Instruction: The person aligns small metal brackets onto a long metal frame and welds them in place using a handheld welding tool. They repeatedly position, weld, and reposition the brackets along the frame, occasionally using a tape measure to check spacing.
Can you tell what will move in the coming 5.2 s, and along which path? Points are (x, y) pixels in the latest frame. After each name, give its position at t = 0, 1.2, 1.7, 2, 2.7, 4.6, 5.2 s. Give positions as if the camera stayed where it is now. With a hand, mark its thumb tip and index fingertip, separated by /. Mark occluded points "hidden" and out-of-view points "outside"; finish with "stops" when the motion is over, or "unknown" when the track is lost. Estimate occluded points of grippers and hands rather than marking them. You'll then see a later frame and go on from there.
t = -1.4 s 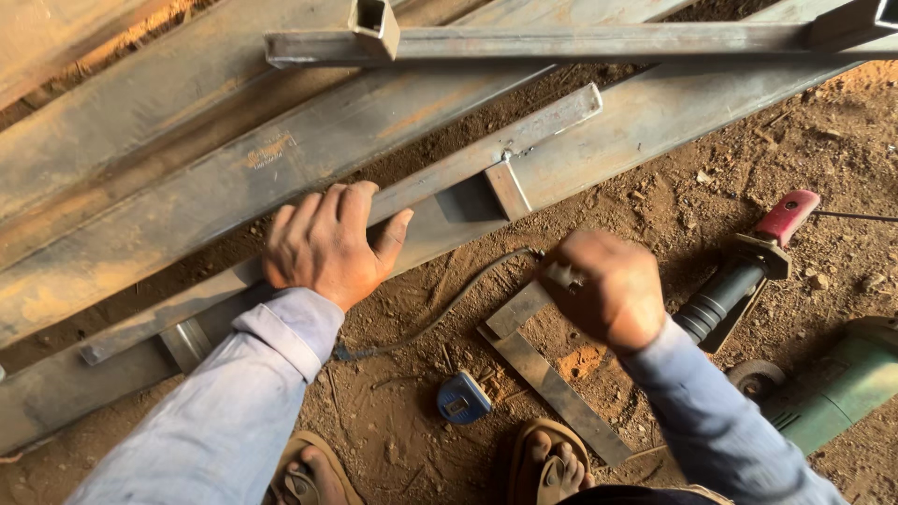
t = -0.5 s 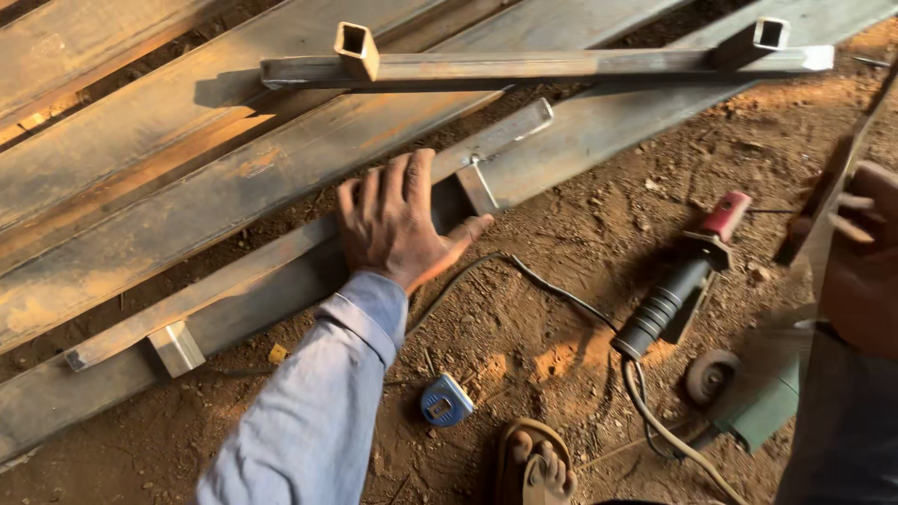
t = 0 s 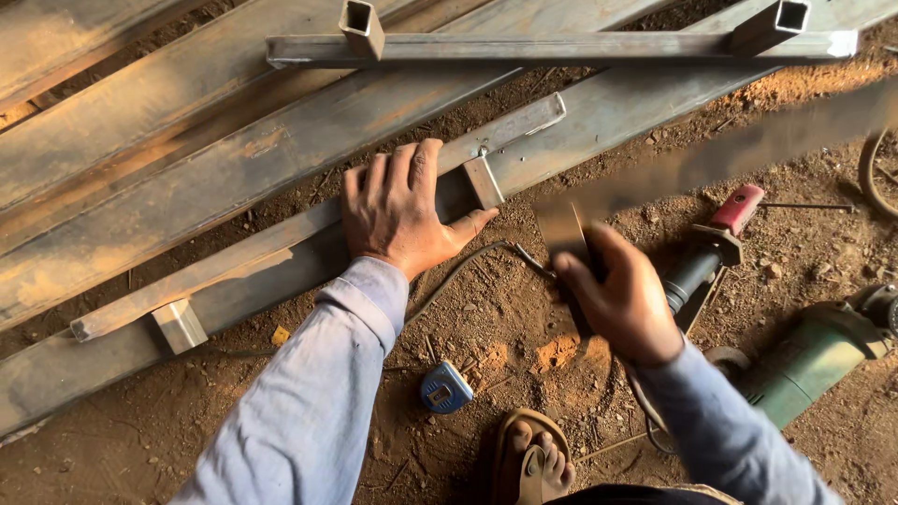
steel try square: (688, 166) (598, 137) (621, 149) (595, 187) (569, 197) (569, 197) (584, 192)
square steel tube handle with two brackets: (561, 49) (561, 49) (561, 49) (561, 49) (518, 16) outside outside
square steel tube handle with two brackets: (330, 217) (341, 200) (343, 204) (344, 212) (431, 167) (338, 209) (353, 198)
left hand: (489, 214)/(431, 141) (491, 195)/(430, 128) (494, 199)/(433, 129) (487, 212)/(433, 145) (460, 199)/(422, 139) (491, 200)/(438, 131) (497, 203)/(445, 127)
right hand: (557, 264)/(559, 257) (519, 204)/(516, 206) (542, 203)/(544, 213) (538, 248)/(544, 251) (705, 48)/outside (723, 16)/outside (540, 290)/(558, 263)

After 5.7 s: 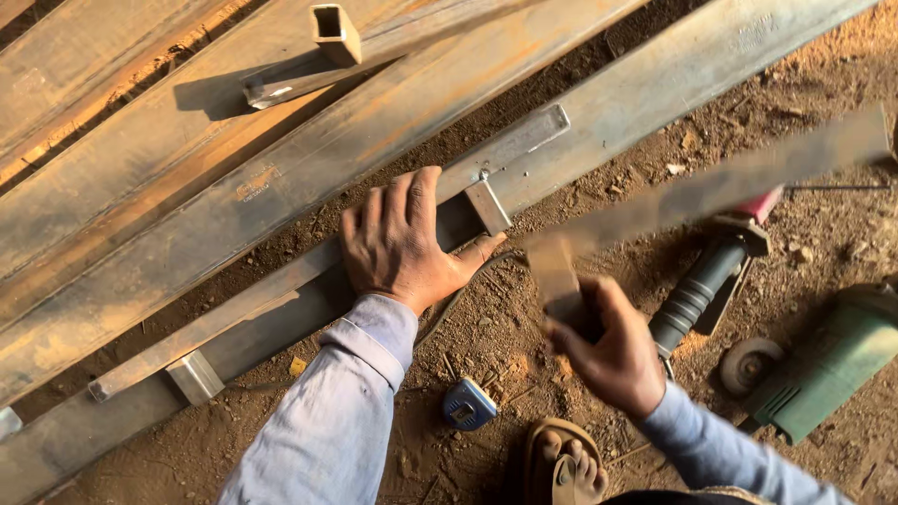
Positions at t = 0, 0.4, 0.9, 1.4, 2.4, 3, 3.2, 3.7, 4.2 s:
steel try square: (673, 203) (632, 134) (620, 120) (613, 125) (618, 121) (614, 122) (616, 123) (615, 125) (634, 131)
right hand: (543, 328)/(560, 287) (533, 272)/(545, 226) (521, 266)/(532, 220) (519, 268)/(531, 222) (517, 267)/(528, 218) (517, 266)/(530, 216) (517, 267)/(530, 217) (518, 267)/(530, 216) (528, 277)/(548, 229)

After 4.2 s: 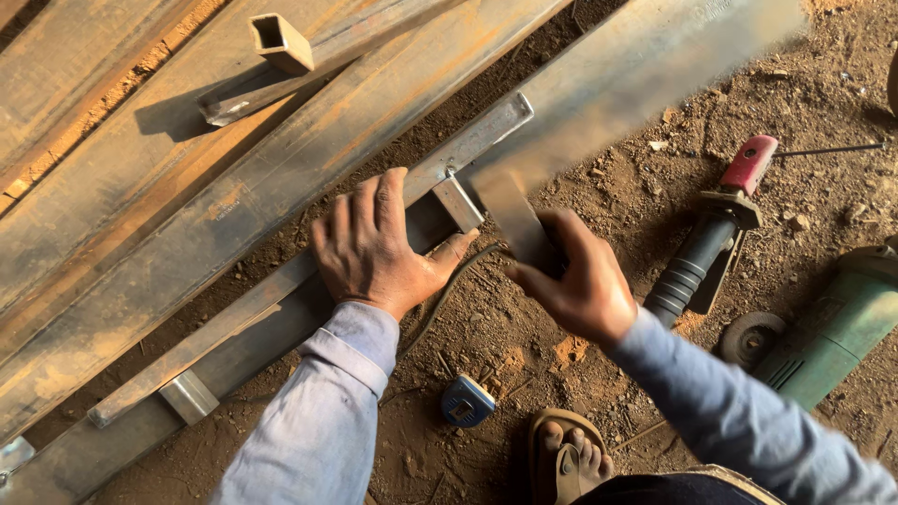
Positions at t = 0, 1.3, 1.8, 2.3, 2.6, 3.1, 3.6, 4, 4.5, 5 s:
steel try square: (610, 119) (479, 332) (479, 332) (479, 332) (479, 332) (479, 332) (479, 332) (479, 332) (502, 309) (522, 317)
square steel tube handle with two brackets: (317, 261) (315, 267) (307, 279) (292, 263) (276, 279) (267, 276) (266, 291) (283, 262) (296, 274) (296, 273)
red and black welding electrode holder: (718, 226) (787, 290) (729, 334) (578, 286) (563, 291) (564, 282) (574, 295) (699, 223) (708, 203) (708, 203)
left hand: (470, 239)/(399, 167) (465, 254)/(401, 179) (472, 257)/(403, 183) (471, 251)/(397, 171) (466, 244)/(387, 160) (454, 243)/(387, 172) (457, 235)/(375, 156) (474, 241)/(396, 159) (474, 246)/(398, 169) (475, 245)/(393, 168)
right hand: (512, 279)/(530, 228) (698, 329)/(812, 286) (697, 465)/(696, 335) (520, 397)/(555, 298) (509, 394)/(545, 292) (511, 393)/(556, 267) (514, 392)/(545, 292) (651, 289)/(698, 239) (517, 410)/(526, 364) (523, 429)/(528, 394)

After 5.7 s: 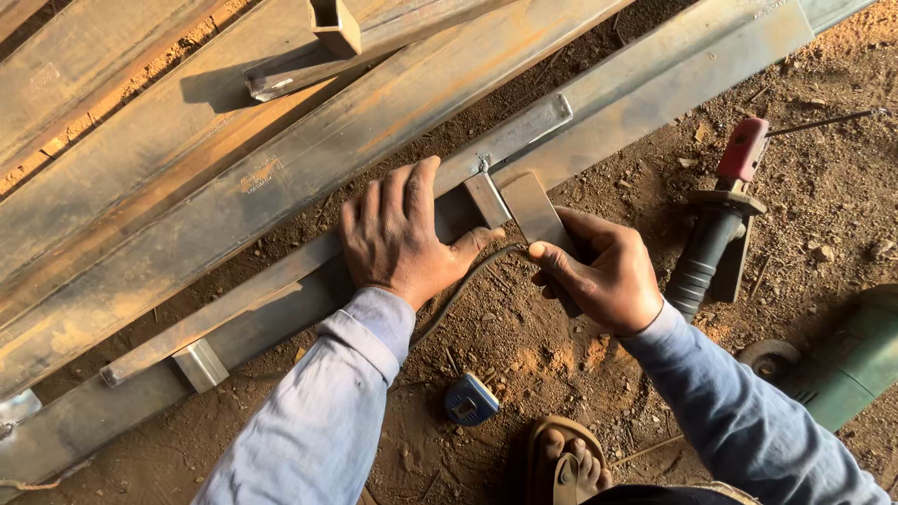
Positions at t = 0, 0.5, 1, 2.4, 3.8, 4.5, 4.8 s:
steel try square: (624, 119) (633, 88) (678, 78) (613, 85) (382, 463) (344, 300) (330, 302)
square steel tube handle with two brackets: (344, 241) (342, 238) (339, 226) (334, 232) (337, 225) (381, 231) (385, 229)
left hand: (499, 233)/(429, 151) (497, 228)/(425, 148) (494, 220)/(422, 143) (491, 223)/(421, 141) (367, 225)/(365, 187) (363, 230)/(371, 202) (356, 229)/(377, 202)
right hand: (532, 249)/(533, 210) (525, 238)/(525, 202) (545, 225)/(550, 192) (519, 240)/(522, 204) (528, 343)/(542, 286) (481, 291)/(500, 260) (487, 283)/(501, 263)

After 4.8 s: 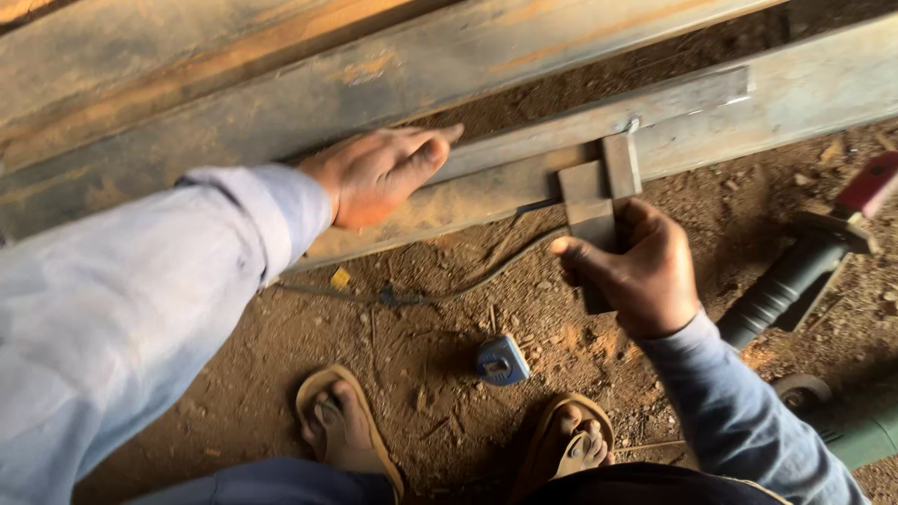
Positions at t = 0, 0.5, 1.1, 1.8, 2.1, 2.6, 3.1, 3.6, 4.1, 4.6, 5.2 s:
steel try square: (470, 203) (456, 216) (471, 206) (470, 205) (463, 205) (480, 200) (500, 196) (536, 283) (502, 301) stops
square steel tube handle with two brackets: (470, 157) (474, 161) (470, 160) (471, 157) (475, 151) (483, 151) (481, 151) (454, 139) (373, 175) stops
blue tape measure: (501, 362) (501, 362) (501, 362) (501, 362) (501, 362) (501, 362) (501, 362) (501, 362) (501, 362) (511, 369) (395, 412)
left hand: (450, 144)/(461, 126) (434, 156)/(449, 129) (444, 164)/(452, 128) (443, 162)/(452, 129) (442, 162)/(447, 144) (452, 164)/(464, 126) (455, 162)/(465, 125) (445, 166)/(454, 112) (239, 384)/(268, 320) (275, 396)/(287, 361) (367, 402)/(409, 382)
right hand: (562, 245)/(579, 229) (562, 250)/(573, 231) (565, 241)/(575, 226) (566, 239)/(576, 224) (567, 237)/(578, 221) (572, 232)/(582, 218) (580, 244)/(595, 236) (606, 323)/(614, 318) (527, 364)/(529, 326) (506, 380)/(500, 327) (390, 429)/(372, 381)

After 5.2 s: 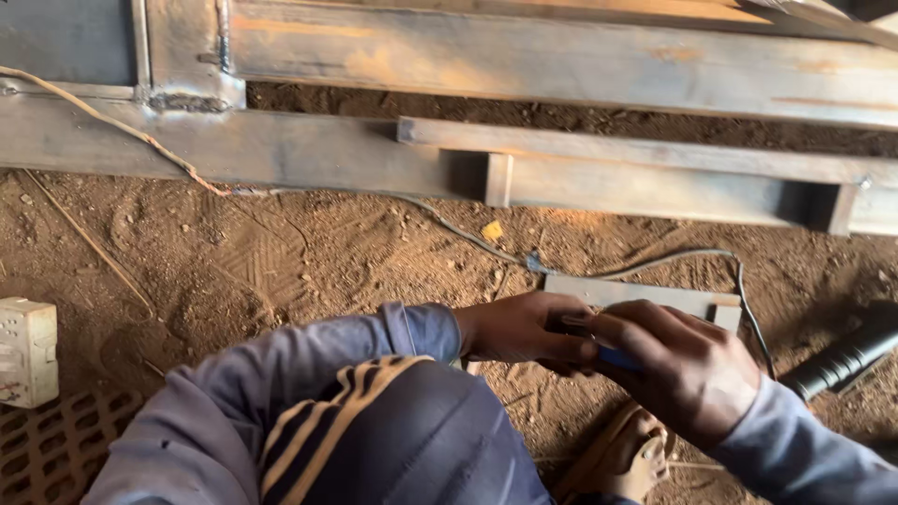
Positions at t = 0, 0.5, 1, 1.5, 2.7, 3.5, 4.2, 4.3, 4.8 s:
steel try square: (659, 300) (659, 300) (659, 300) (659, 300) (659, 300) (673, 299) (764, 366) (757, 311) (656, 211)
square steel tube handle with two brackets: (659, 154) (659, 154) (659, 154) (641, 152) (620, 146) (662, 145) (659, 144) (672, 142) (657, 149)
blue tape measure: (617, 353) (709, 228) (720, 212) (725, 211) (743, 257) (602, 365) (602, 365) (602, 365) hidden
left hand: (573, 341)/(583, 339) (405, 177)/(404, 187) (491, 224)/(449, 141) (504, 216)/(498, 160) (495, 226)/(425, 124) (498, 211)/(463, 109) (476, 209)/(444, 100) (484, 219)/(460, 108) (493, 209)/(469, 106)
right hand: (599, 369)/(604, 322) (681, 227)/(660, 209) (688, 224)/(678, 199) (682, 221)/(669, 194) (687, 266)/(696, 229) (700, 359)/(761, 337) (692, 386)/(675, 371) (658, 371)/(645, 346) (534, 250)/(534, 244)

